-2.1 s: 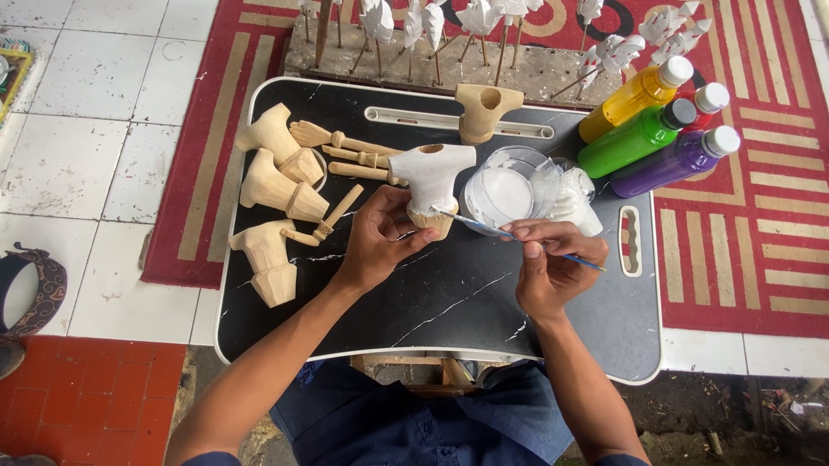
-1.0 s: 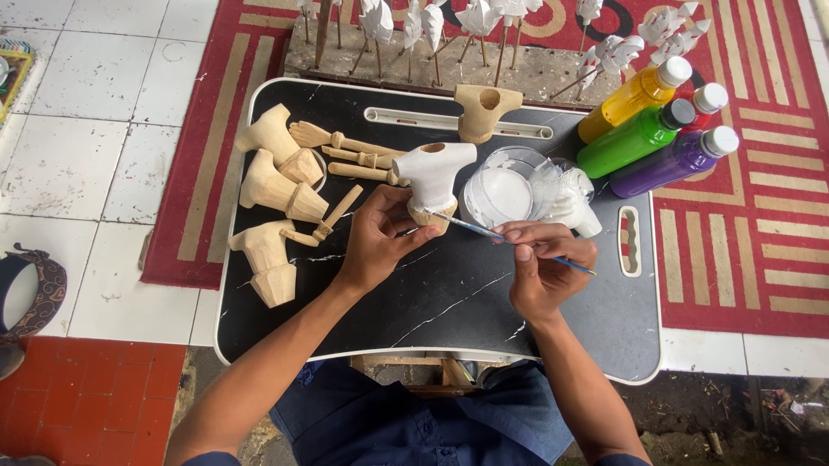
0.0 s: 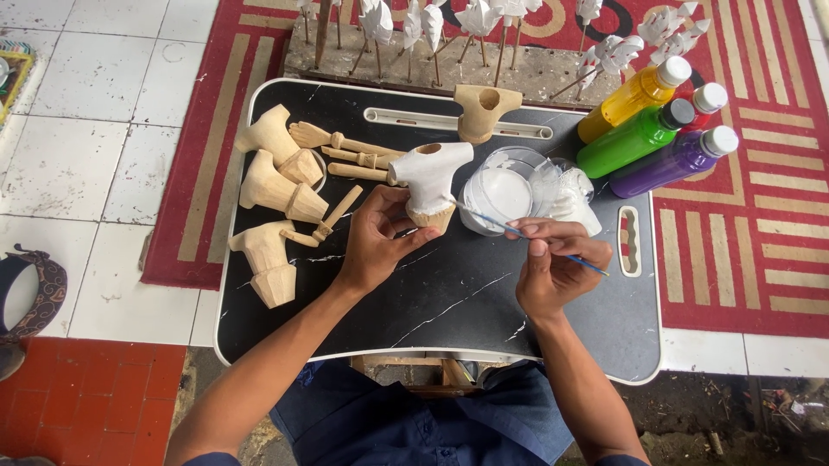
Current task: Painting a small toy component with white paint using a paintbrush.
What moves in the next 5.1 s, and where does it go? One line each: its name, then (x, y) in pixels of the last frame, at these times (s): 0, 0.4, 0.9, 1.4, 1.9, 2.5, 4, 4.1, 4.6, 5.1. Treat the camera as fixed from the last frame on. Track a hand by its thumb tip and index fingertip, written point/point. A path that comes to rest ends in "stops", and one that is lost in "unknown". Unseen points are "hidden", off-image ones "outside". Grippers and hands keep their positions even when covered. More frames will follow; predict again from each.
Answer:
thin blue paintbrush: (527, 237) (518, 236) (522, 235) (524, 231) (510, 236) (525, 231) (519, 236) (506, 240) (516, 240) (523, 233)
right hand: (537, 241)/(555, 254) (533, 242)/(551, 252) (535, 240)/(552, 244) (540, 237)/(556, 242) (521, 238)/(540, 245) (540, 236)/(555, 248) (531, 239)/(546, 252) (516, 244)/(532, 255) (526, 241)/(539, 252) (536, 239)/(549, 251)

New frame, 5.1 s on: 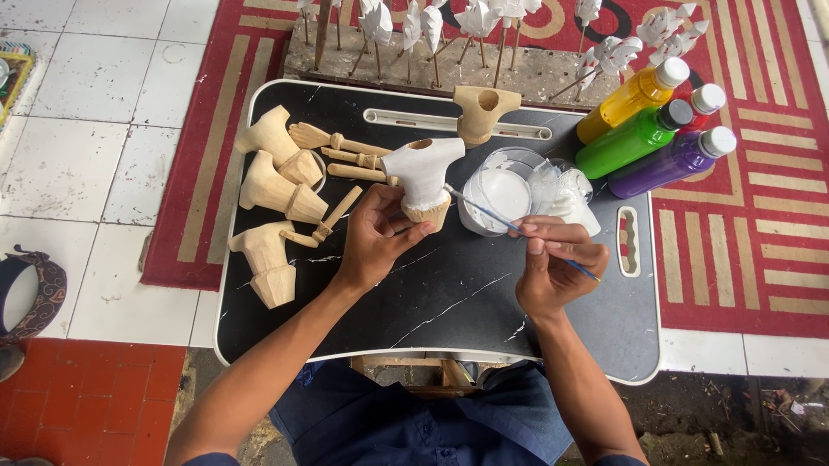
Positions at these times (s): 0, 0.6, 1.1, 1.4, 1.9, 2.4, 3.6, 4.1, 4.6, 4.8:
thin blue paintbrush: (522, 233) (505, 236) (505, 233) (506, 232) (510, 234) (505, 239) (519, 236) (522, 244) (521, 238) (528, 234)
right hand: (535, 239)/(548, 251) (517, 242)/(534, 249) (520, 234)/(538, 240) (522, 232)/(540, 238) (517, 235)/(538, 240) (515, 245)/(535, 247) (537, 237)/(549, 244) (539, 248)/(551, 255) (537, 240)/(550, 252) (547, 239)/(559, 251)

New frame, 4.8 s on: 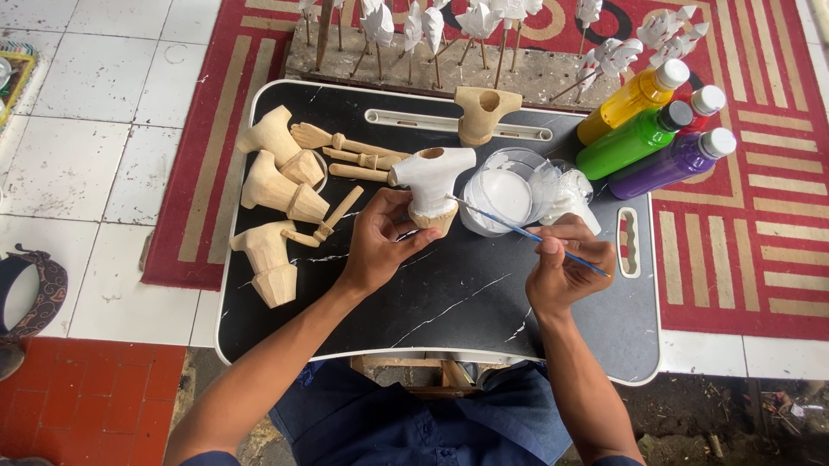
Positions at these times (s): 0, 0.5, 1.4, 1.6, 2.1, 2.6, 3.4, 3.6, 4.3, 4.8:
thin blue paintbrush: (528, 234) (533, 234) (537, 230) (532, 236) (534, 235) (538, 230) (533, 235) (543, 231) (551, 228) (522, 237)
right hand: (548, 239)/(560, 252) (554, 236)/(564, 250) (564, 238)/(572, 249) (559, 242)/(565, 253) (564, 241)/(568, 251) (562, 229)/(571, 247) (555, 238)/(565, 254) (565, 230)/(574, 251) (573, 229)/(581, 248) (541, 241)/(553, 256)

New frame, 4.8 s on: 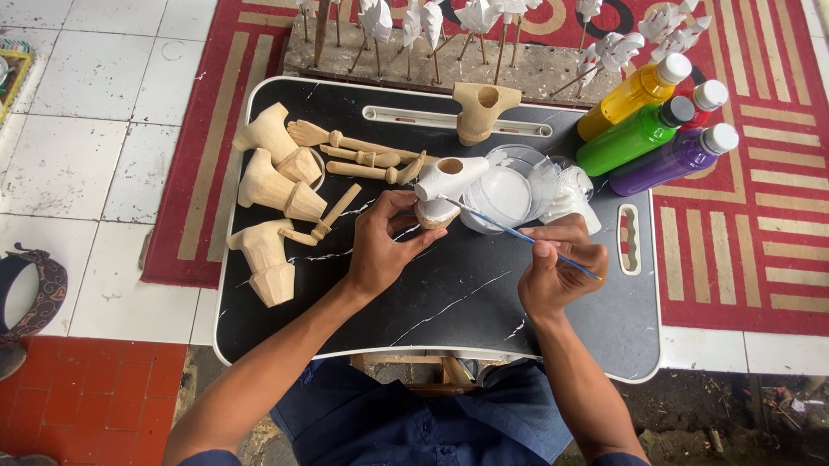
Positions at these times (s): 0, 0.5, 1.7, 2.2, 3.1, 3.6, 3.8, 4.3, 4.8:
thin blue paintbrush: (521, 236) (547, 226) (548, 223) (534, 221) (530, 221) (529, 218) (543, 216) (509, 228) (534, 228)
right hand: (540, 240)/(552, 254) (572, 230)/(582, 246) (569, 227)/(584, 241) (549, 225)/(569, 240) (542, 226)/(559, 240) (543, 223)/(557, 238) (557, 225)/(568, 238) (519, 233)/(533, 245) (548, 233)/(562, 243)

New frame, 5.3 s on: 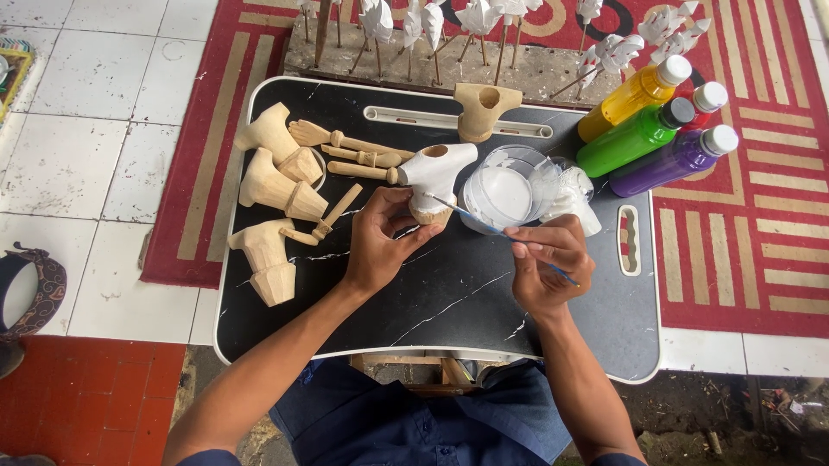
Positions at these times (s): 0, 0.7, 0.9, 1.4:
thin blue paintbrush: (503, 237) (508, 235) (516, 227) (491, 240)

